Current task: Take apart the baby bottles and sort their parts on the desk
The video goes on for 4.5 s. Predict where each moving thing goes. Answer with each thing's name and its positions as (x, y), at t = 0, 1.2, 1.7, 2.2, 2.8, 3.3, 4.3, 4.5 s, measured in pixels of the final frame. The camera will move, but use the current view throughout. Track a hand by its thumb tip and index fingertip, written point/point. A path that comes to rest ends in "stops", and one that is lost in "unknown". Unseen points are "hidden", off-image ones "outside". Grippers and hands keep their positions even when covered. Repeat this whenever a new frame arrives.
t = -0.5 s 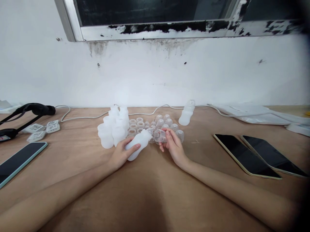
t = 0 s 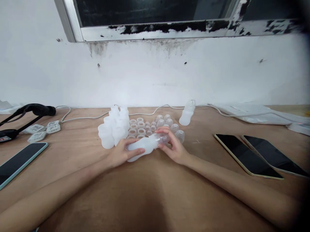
frosted white baby bottle: (142, 147) (145, 150) (144, 154) (150, 154) (197, 122) (193, 121) stops
clear dome bottle cap: (163, 138) (162, 135) (158, 133) (162, 128) (202, 109) stops
left hand: (143, 149)/(145, 144) (148, 153)/(147, 145) (145, 150)/(149, 156) (142, 150)/(156, 156) (148, 156)/(160, 160) (150, 159)/(160, 160) (147, 167)/(147, 147) (146, 167)/(146, 148)
right hand: (160, 143)/(158, 132) (155, 144)/(157, 127) (156, 143)/(153, 130) (164, 130)/(158, 123) (194, 110)/(207, 107) (192, 110)/(205, 107) (149, 163)/(146, 148) (149, 164)/(146, 148)

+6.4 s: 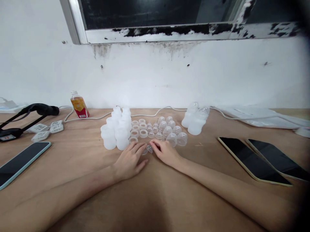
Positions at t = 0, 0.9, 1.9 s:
clear silicone nipple: (150, 148) (150, 141) (146, 147)
left hand: (147, 160)/(148, 145) (142, 151)/(141, 141) (145, 155)/(143, 143)
right hand: (151, 144)/(150, 147) (152, 146)/(150, 141) (150, 153)/(147, 148)

